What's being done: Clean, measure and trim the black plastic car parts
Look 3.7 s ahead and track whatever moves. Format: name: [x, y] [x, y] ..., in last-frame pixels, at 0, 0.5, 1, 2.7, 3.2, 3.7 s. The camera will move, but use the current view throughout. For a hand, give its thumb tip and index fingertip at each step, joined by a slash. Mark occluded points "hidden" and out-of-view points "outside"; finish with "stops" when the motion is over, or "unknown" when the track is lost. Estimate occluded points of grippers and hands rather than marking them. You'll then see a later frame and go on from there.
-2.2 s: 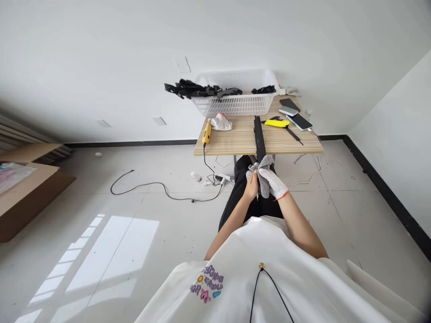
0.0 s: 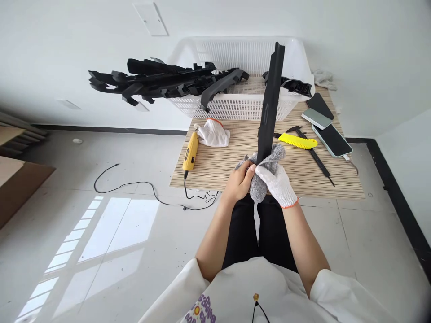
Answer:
long black plastic car trim part: [269, 109] [272, 117] [258, 114] [262, 120] [256, 119] [241, 116]
gray cleaning cloth: [265, 170] [265, 170] [257, 154] [265, 167] [263, 157] [252, 143]
left hand: [255, 165]/[253, 174] [256, 167]/[247, 181] [253, 166]/[249, 183] [259, 170]/[256, 172] [257, 169]/[256, 167] [252, 160]/[254, 159]
right hand: [256, 165]/[254, 163] [258, 159]/[254, 158] [256, 131]/[254, 142] [258, 156]/[256, 159] [256, 144]/[256, 148] [246, 118]/[250, 124]

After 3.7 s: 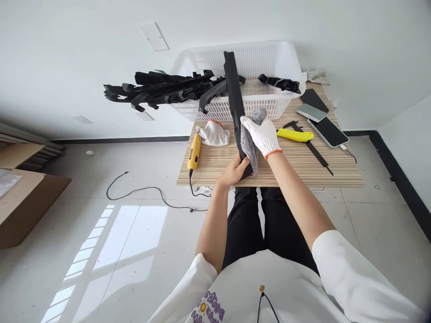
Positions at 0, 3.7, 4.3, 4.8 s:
long black plastic car trim part: [238, 115] hidden [236, 105] [234, 99]
gray cleaning cloth: [250, 139] hidden [241, 143] [234, 122]

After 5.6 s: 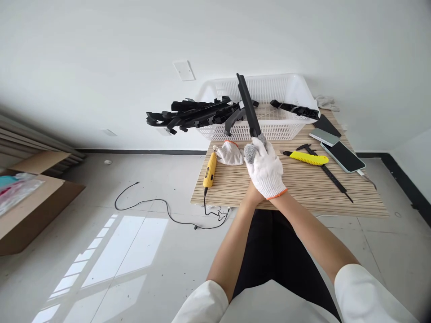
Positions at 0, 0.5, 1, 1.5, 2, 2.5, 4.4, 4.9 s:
gray cleaning cloth: [252, 151] [264, 141] [258, 142] [258, 144] [258, 143] [258, 146] [256, 149] [260, 172]
left hand: [274, 179]/[271, 166] [275, 176]/[272, 163] [276, 179]/[274, 165] [277, 179]/[276, 169] [276, 181]/[277, 175] [276, 181]/[276, 172] unknown
right hand: [252, 153]/[259, 139] [259, 145]/[263, 137] [251, 156]/[259, 138] [252, 157]/[261, 143] [253, 156]/[261, 142] [253, 156]/[263, 149] [258, 158]/[261, 157] [259, 179]/[265, 172]

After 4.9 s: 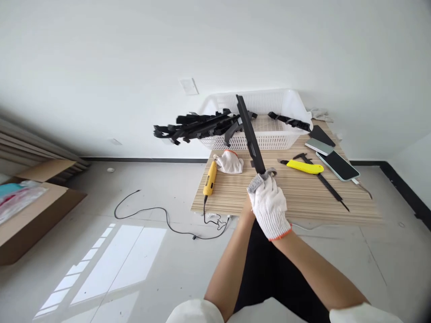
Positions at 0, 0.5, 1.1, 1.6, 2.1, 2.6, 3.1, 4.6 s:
long black plastic car trim part: [252, 142] [270, 145] [270, 141] [270, 142] [270, 137] [268, 136] [265, 136] [269, 127]
gray cleaning cloth: [258, 182] [265, 183] [268, 178] [268, 178] [265, 170] [263, 159] [260, 153] [263, 165]
right hand: [257, 189]/[263, 183] [256, 190]/[267, 177] [261, 185]/[266, 176] [262, 185]/[266, 176] [263, 178]/[265, 165] [260, 167]/[264, 152] [258, 159]/[265, 143] [265, 136]/[272, 123]

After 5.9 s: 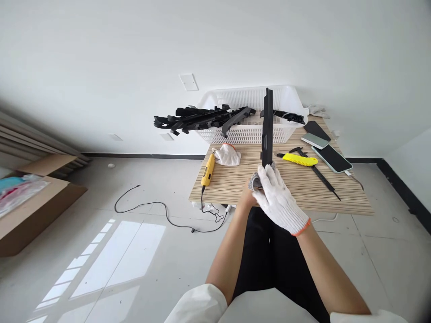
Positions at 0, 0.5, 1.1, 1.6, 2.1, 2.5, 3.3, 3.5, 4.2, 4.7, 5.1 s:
long black plastic car trim part: [267, 136] [271, 134] [283, 132] [257, 133] [249, 130] [260, 128] [269, 128] [275, 127] [277, 147] [245, 160] [254, 154]
gray cleaning cloth: [257, 182] [278, 166] [276, 165] [281, 151] [270, 166] [272, 170] [279, 165] [279, 171] [279, 198] [261, 172] [246, 171]
left hand: [268, 185]/[270, 174] [273, 181]/[267, 169] [266, 177]/[268, 173] [273, 189]/[269, 165] [268, 186]/[270, 182] [268, 188]/[271, 184] [272, 190]/[266, 168] [273, 189]/[269, 169] [261, 187]/[259, 182] [260, 200]/[252, 190] [263, 198]/[252, 192]
right hand: [256, 191]/[260, 167] [282, 175]/[284, 173] [269, 185]/[276, 172] [279, 164]/[275, 158] [265, 181]/[274, 157] [266, 178]/[278, 159] [274, 172]/[278, 164] unknown

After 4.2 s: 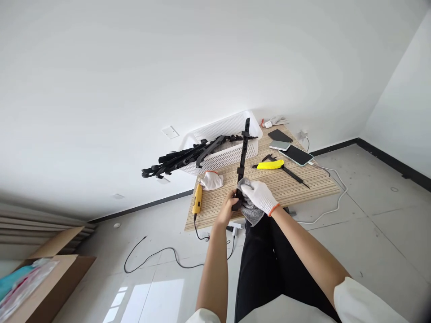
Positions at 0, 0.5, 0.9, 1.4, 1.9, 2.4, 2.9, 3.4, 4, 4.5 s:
long black plastic car trim part: [242, 161] [218, 180] [223, 173] [222, 167] [225, 172] [227, 170] [226, 170] [226, 170] [232, 168] [226, 170]
gray cleaning cloth: [249, 203] [228, 186] [213, 190] stops
black caliper: [288, 170] [288, 170] [288, 170] [280, 169] [244, 165] [237, 157] [235, 158] [235, 158] [251, 156] [246, 189]
yellow utility knife: [271, 164] [271, 164] [260, 168] [226, 176] stops
left hand: [238, 198]/[239, 195] [237, 209]/[233, 204] [238, 207]/[232, 205] [233, 198]/[229, 199] [243, 202]/[235, 200] [244, 203]/[236, 201] [244, 204]/[236, 201] [243, 204]/[237, 202] [246, 207]/[239, 202] [236, 196]/[236, 199]
right hand: [243, 183]/[246, 191] [235, 192]/[230, 181] [278, 169]/[279, 164] [281, 176]/[285, 175] [249, 174]/[249, 170] [237, 161]/[243, 162] [236, 162]/[240, 162] [237, 164]/[240, 152] [249, 164]/[258, 156] [247, 199]/[257, 193]

